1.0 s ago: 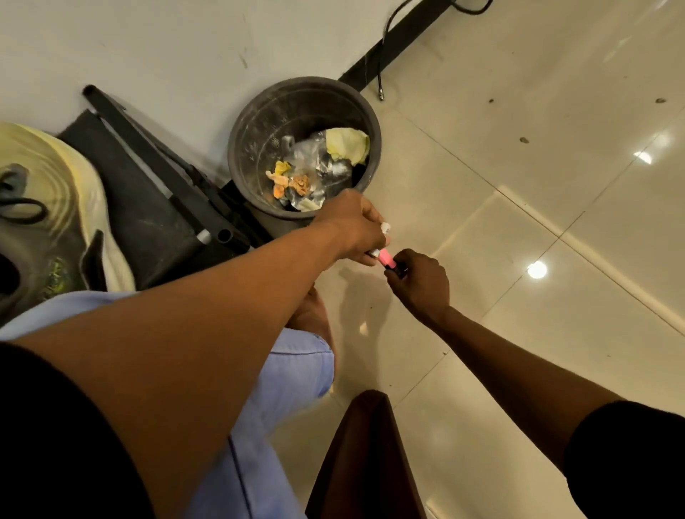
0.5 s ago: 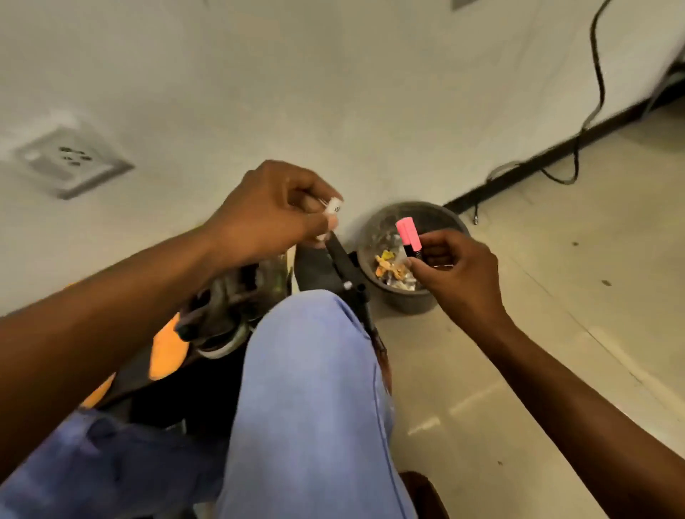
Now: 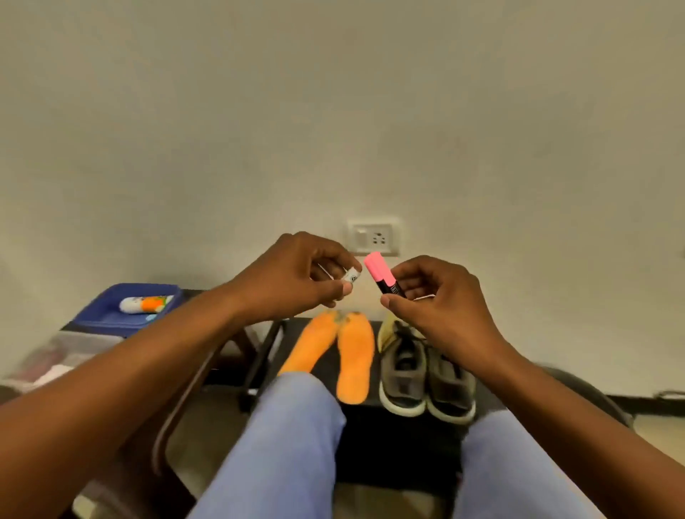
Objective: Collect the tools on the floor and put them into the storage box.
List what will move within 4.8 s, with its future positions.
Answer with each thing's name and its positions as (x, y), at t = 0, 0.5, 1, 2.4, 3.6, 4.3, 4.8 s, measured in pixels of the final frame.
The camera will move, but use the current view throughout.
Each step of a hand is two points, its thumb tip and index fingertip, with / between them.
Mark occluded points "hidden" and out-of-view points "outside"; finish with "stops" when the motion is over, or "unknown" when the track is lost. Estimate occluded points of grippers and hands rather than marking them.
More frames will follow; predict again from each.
pink and black highlighter: (383, 276) (154, 282) (120, 296) (125, 320) stops
small white eraser: (349, 277) (93, 311) (93, 321) hidden hidden hidden hidden
left hand: (351, 287)/(359, 271) (95, 317)/(96, 306) (84, 326)/(98, 311) (109, 317)/(125, 312) (107, 323)/(110, 302) (104, 320)/(107, 315) (113, 320)/(99, 311)
right hand: (384, 301)/(391, 282) (162, 299)/(161, 287) (129, 306)/(131, 291) (143, 301)/(146, 290) (144, 302)/(143, 293) stops

